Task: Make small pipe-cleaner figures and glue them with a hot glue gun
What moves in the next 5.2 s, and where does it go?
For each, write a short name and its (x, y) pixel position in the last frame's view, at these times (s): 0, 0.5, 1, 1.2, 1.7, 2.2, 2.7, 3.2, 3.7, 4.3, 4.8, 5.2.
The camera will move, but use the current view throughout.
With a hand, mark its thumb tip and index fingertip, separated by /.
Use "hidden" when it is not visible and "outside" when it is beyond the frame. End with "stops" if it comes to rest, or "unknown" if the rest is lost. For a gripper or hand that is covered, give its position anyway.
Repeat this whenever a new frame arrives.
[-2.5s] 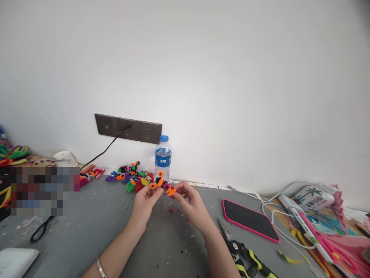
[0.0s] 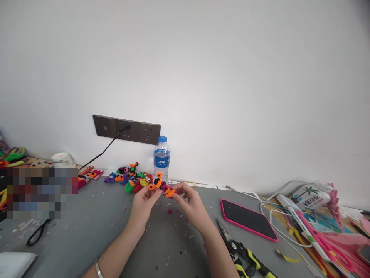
orange, black and magenta pipe-cleaner figure: (164, 186) (170, 179) (175, 178) (169, 181) (168, 183) (175, 188) (172, 185) (173, 189) (167, 184) (111, 162) (108, 200) (106, 193)
left hand: (163, 188)/(160, 191) (164, 188)/(161, 195) (161, 186)/(165, 188) (167, 190)/(167, 189) (166, 189)/(169, 188) (171, 196)/(174, 196) (169, 192)/(170, 189) (170, 196)/(173, 196) (169, 193)/(167, 188) (128, 171)/(124, 166) (122, 204)/(121, 205) (108, 194)/(111, 192)
right hand: (174, 192)/(172, 193) (177, 187)/(178, 190) (173, 189)/(179, 191) (168, 192)/(175, 195) (179, 185)/(176, 185) (177, 189)/(173, 184) (178, 186)/(174, 186) (176, 186)/(175, 189) (174, 188)/(171, 189) (177, 186)/(174, 190) stops

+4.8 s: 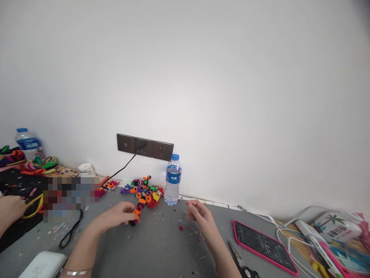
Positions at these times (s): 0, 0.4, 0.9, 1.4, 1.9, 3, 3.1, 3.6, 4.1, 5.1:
orange, black and magenta pipe-cleaner figure: (138, 213) (131, 205) stops
purple, orange and blue pipe-cleaner figure: (132, 190) (132, 190) (133, 192) (125, 189) (135, 183) (166, 197) (173, 204) (187, 230) (191, 234) (183, 225)
green and orange pipe-cleaner figure with black ears: (142, 182) (142, 182) (142, 182) (135, 192) (146, 176) (163, 178) (170, 182) (197, 207) (202, 207) (205, 207)
left hand: (139, 216)/(137, 216) (126, 204)/(127, 203) (128, 195)/(127, 190) (125, 181)/(122, 185) (131, 186)/(128, 184) (165, 206)/(157, 205) (171, 215)/(165, 212) (191, 236)/(186, 227) (190, 241)/(188, 235) (186, 228)/(185, 223)
right hand: (190, 202)/(187, 206) (190, 204)/(186, 208) (192, 202)/(189, 207) (193, 202)/(190, 207) (198, 200)/(194, 205) (218, 197)/(214, 200) (212, 198)/(207, 199) (191, 208)/(187, 216) (195, 207)/(194, 221) (196, 202)/(199, 202)

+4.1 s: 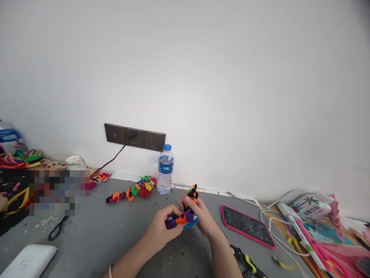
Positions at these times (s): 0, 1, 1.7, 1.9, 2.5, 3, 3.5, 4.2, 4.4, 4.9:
purple, orange and blue pipe-cleaner figure: (182, 220) (174, 213) (176, 221) (178, 222) (178, 216) (140, 186) (152, 191) (172, 201) (169, 198) (159, 189)
green and orange pipe-cleaner figure with black ears: (192, 195) (195, 195) (193, 193) (189, 194) (179, 195) (140, 171) (135, 178) stops
left hand: (180, 226)/(179, 221) (177, 215)/(176, 211) (182, 232)/(176, 221) (183, 229)/(178, 223) (183, 221)/(184, 220) (142, 186)/(140, 184) (155, 192)/(153, 188) (170, 209)/(168, 196) (169, 204)/(168, 198) (161, 191)/(158, 190)
right hand: (185, 196)/(185, 208) (187, 190)/(191, 191) (189, 188)/(192, 188) (185, 190)/(190, 190) (177, 195)/(176, 197) (191, 187)/(187, 185) (188, 187)/(184, 190) (179, 194)/(177, 190) (179, 193)/(177, 188) (189, 188)/(188, 191)

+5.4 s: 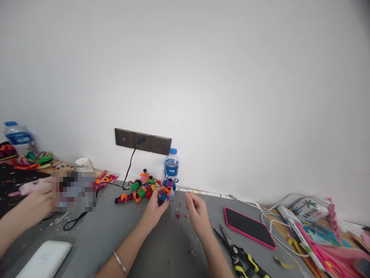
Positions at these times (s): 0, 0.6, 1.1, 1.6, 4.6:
purple, orange and blue pipe-cleaner figure: (166, 191) (169, 192) (170, 193) (174, 195) (154, 178)
left hand: (170, 199)/(166, 190) (174, 198)/(169, 194) (175, 200)/(169, 192) (174, 204)/(172, 195) (153, 185)/(150, 181)
right hand: (188, 193)/(193, 208) (194, 207)/(193, 208) (195, 192)/(195, 196) (65, 236)/(42, 235) unknown

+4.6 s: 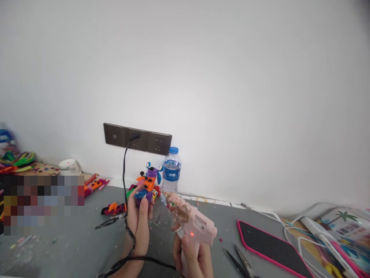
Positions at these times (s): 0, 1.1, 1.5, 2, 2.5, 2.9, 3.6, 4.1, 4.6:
purple, orange and blue pipe-cleaner figure: (149, 185) (157, 192) (158, 193) (157, 192) (159, 193) (157, 192) (157, 188) (164, 189) (164, 190)
left hand: (146, 195)/(143, 189) (152, 203)/(149, 193) (151, 204)/(150, 194) (150, 204)/(149, 193) (151, 204)/(150, 194) (150, 203)/(150, 194) (153, 200)/(148, 190) (158, 203)/(155, 193) (157, 204)/(157, 196)

